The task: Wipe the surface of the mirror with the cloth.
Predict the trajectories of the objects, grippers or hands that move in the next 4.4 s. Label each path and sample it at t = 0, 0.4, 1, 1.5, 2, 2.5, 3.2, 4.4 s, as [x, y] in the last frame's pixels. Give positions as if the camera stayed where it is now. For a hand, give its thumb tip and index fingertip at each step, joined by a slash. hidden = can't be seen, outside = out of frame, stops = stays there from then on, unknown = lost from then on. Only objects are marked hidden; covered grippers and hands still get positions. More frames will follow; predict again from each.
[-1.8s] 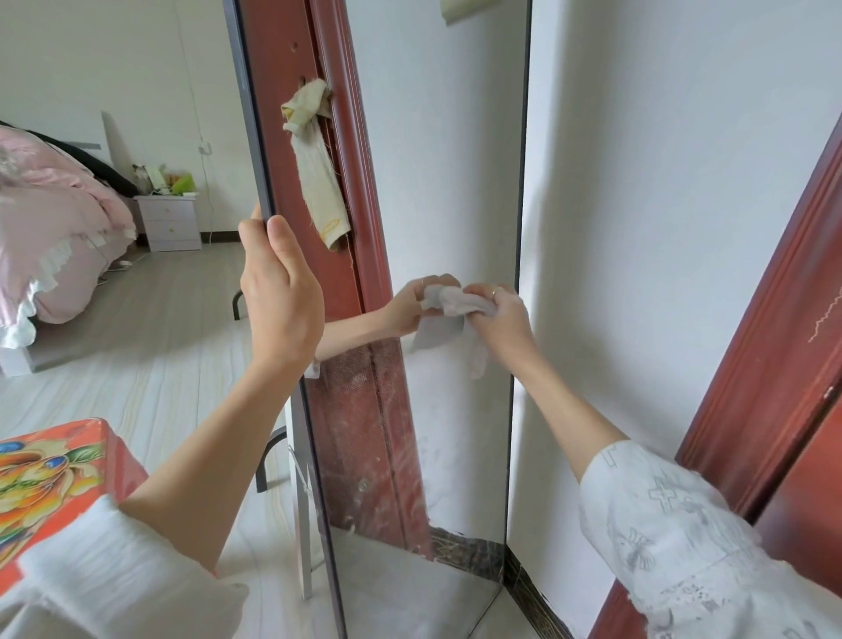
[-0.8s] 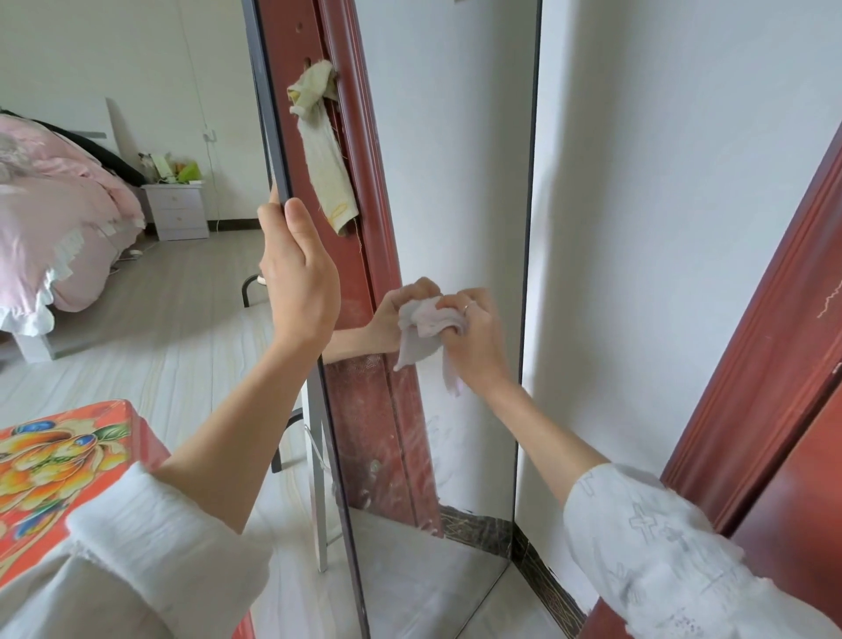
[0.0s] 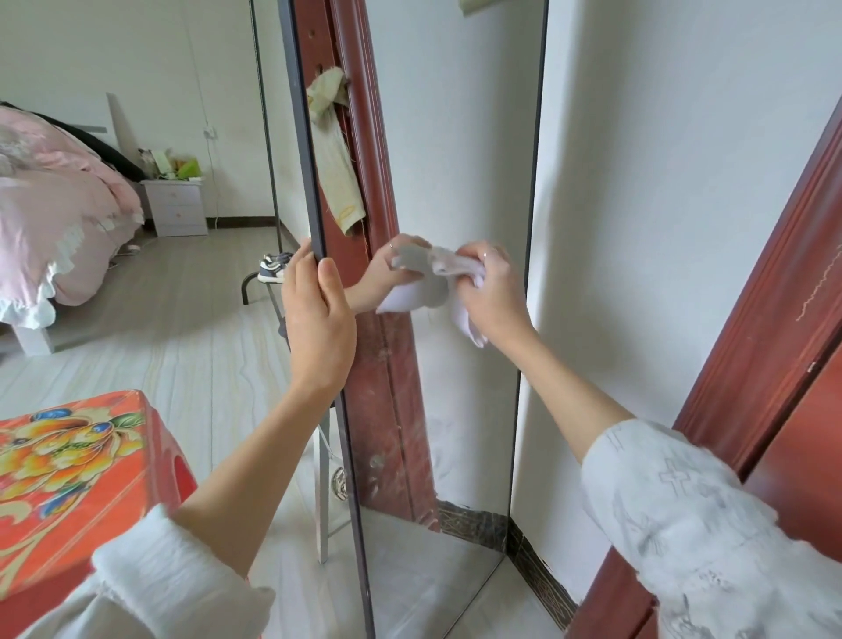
white cleaning cloth: [460, 279] [410, 372] [433, 314] [383, 338] [401, 311] [347, 319] [370, 471] [415, 497]
left hand: [320, 260]/[321, 257] [323, 259]/[333, 278] [323, 257]/[325, 290] [326, 255]/[325, 286] [326, 256]/[339, 273] [303, 265]/[344, 277] [319, 284]/[340, 302] [340, 354]/[337, 383]
right hand: [468, 275]/[455, 261] [422, 366]/[401, 353] [437, 313]/[418, 300] [390, 329]/[371, 316] [410, 310]/[388, 290] [363, 309]/[338, 292] [392, 454]/[363, 454] [435, 484]/[406, 483]

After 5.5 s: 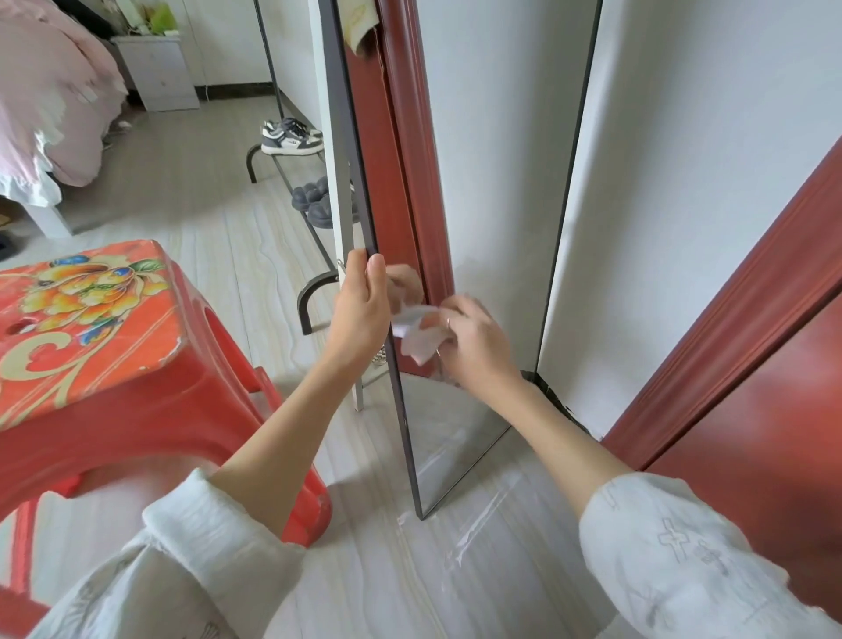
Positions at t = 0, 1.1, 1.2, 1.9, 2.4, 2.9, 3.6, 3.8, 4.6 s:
white cleaning cloth: [426, 341] [458, 237] [440, 257] [468, 254] [458, 298] [436, 348] [417, 213] [405, 303] [463, 240]
left hand: [375, 252]/[383, 279] [376, 235]/[392, 249] [375, 234]/[397, 248] [378, 237]/[387, 243] [402, 251]/[384, 232] [432, 343]/[418, 311] [352, 280]/[370, 230] [357, 286]/[367, 230] [386, 248]/[376, 261]
right hand: [447, 333]/[429, 321] [466, 221]/[463, 192] [440, 250]/[432, 232] [476, 239]/[495, 210] [465, 287]/[460, 260] [441, 350]/[433, 321] [442, 211]/[422, 190] [416, 314]/[401, 302] [480, 247]/[468, 230]

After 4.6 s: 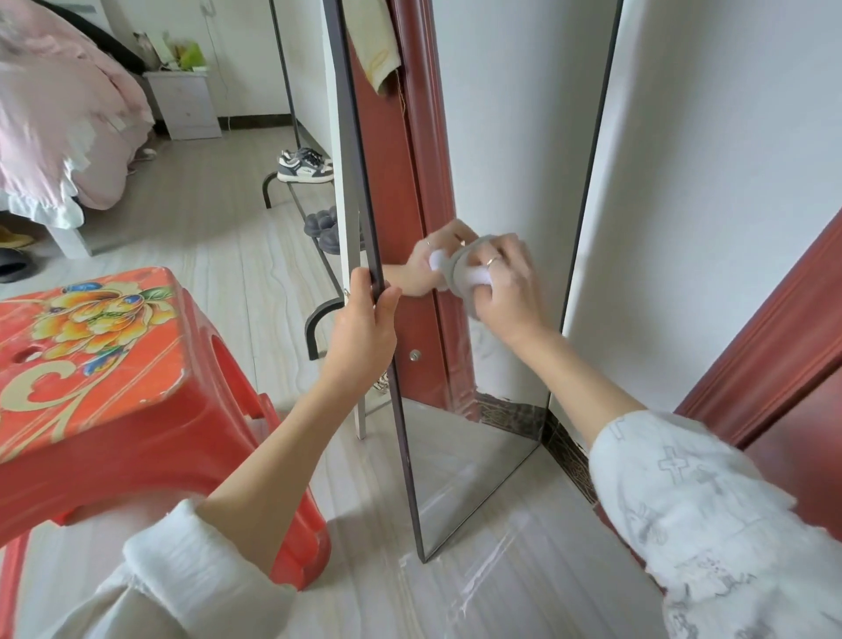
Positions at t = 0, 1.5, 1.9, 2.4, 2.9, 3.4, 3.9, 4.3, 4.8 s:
white cleaning cloth: [471, 274] [403, 354] [457, 409] [442, 424] [512, 260] [476, 416] [473, 385] [466, 291] [456, 427]
left hand: [393, 283]/[383, 296] [370, 276]/[397, 296] [382, 307]/[382, 290] [380, 308]/[384, 312] [388, 309]/[386, 304] [386, 310]/[384, 313] [385, 310]/[384, 312] [388, 309]/[390, 319] [383, 319]/[395, 330]
right hand: [488, 282]/[477, 264] [409, 346]/[397, 337] [469, 409]/[452, 406] [457, 422]/[440, 417] [529, 253]/[518, 242] [489, 407]/[476, 402] [479, 373]/[468, 369] [479, 281]/[468, 266] [462, 407]/[444, 406]

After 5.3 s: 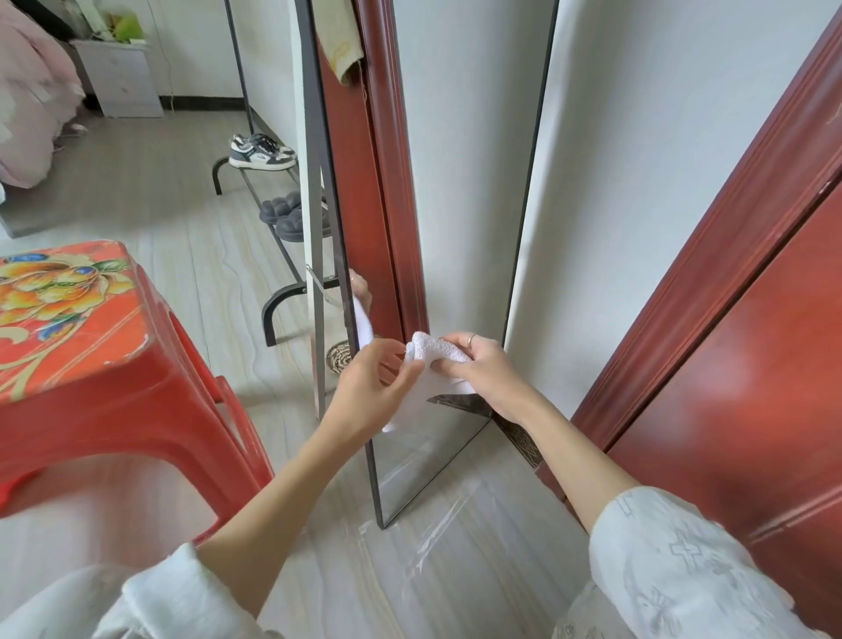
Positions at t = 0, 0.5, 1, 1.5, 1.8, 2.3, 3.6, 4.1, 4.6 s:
white cleaning cloth: [424, 372] [431, 413] [436, 387] [448, 403] [447, 414] [456, 411] [490, 242] [472, 336] [483, 233]
left hand: [418, 357]/[410, 350] [424, 374]/[432, 387] [416, 379]/[414, 344] [408, 346]/[418, 336] [433, 390]/[432, 380] [437, 393]/[438, 378] [348, 231]/[342, 230] [340, 221]/[355, 239] [341, 222]/[348, 237]
right hand: [429, 365]/[426, 350] [429, 382]/[418, 361] [436, 384]/[430, 374] [453, 380]/[430, 379] [446, 370]/[437, 371] [449, 377]/[445, 379] [490, 216]/[496, 219] [477, 314]/[478, 322] [486, 209]/[490, 206]

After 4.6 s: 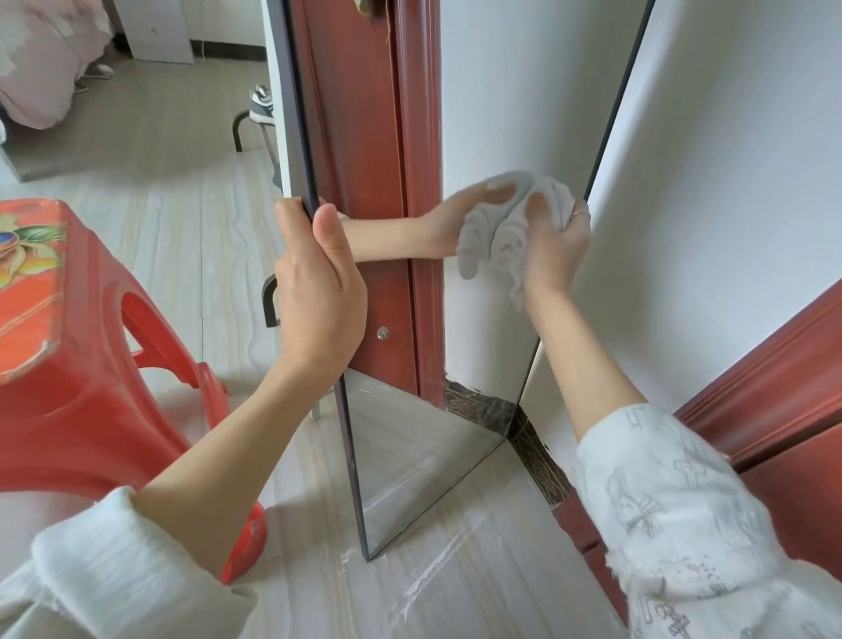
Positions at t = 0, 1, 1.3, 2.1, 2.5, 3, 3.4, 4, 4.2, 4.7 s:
white cleaning cloth: [529, 231] [519, 346] [555, 255] [541, 317] [529, 356] [545, 251] [501, 377] [506, 331] [518, 347] [528, 317]
right hand: [538, 199]/[543, 194] [532, 327]/[533, 334] [569, 228]/[568, 230] [558, 296]/[559, 295] [542, 332]/[543, 335] [565, 228]/[566, 231] [513, 357]/[520, 364] [526, 306]/[531, 308] [531, 315]/[535, 320] [549, 291]/[549, 293]

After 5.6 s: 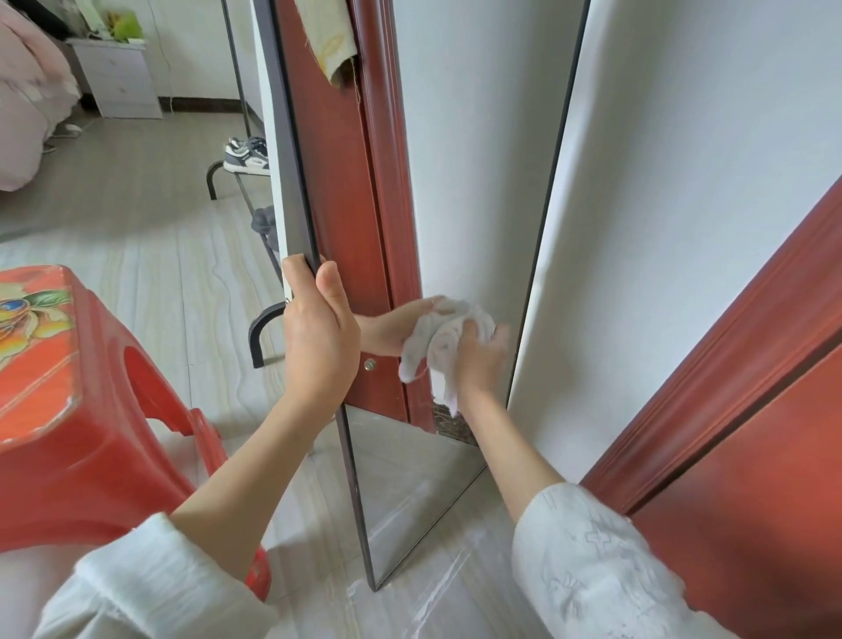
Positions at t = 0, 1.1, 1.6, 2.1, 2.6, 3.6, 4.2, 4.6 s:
white cleaning cloth: [451, 349] [417, 425] [383, 494] [378, 415] [381, 346] [440, 319] [419, 434] [420, 336]
left hand: [320, 259]/[327, 275] [331, 339]/[328, 374] [333, 346]/[325, 384] [332, 342]/[329, 380] [336, 344]/[328, 383] [336, 348]/[333, 382] stops
right hand: [476, 322]/[477, 322] [440, 391]/[447, 393] [403, 456]/[415, 452] [392, 390]/[402, 379] [391, 316]/[404, 305] [439, 330]/[454, 319] [427, 429]/[425, 413] [416, 340]/[422, 317]

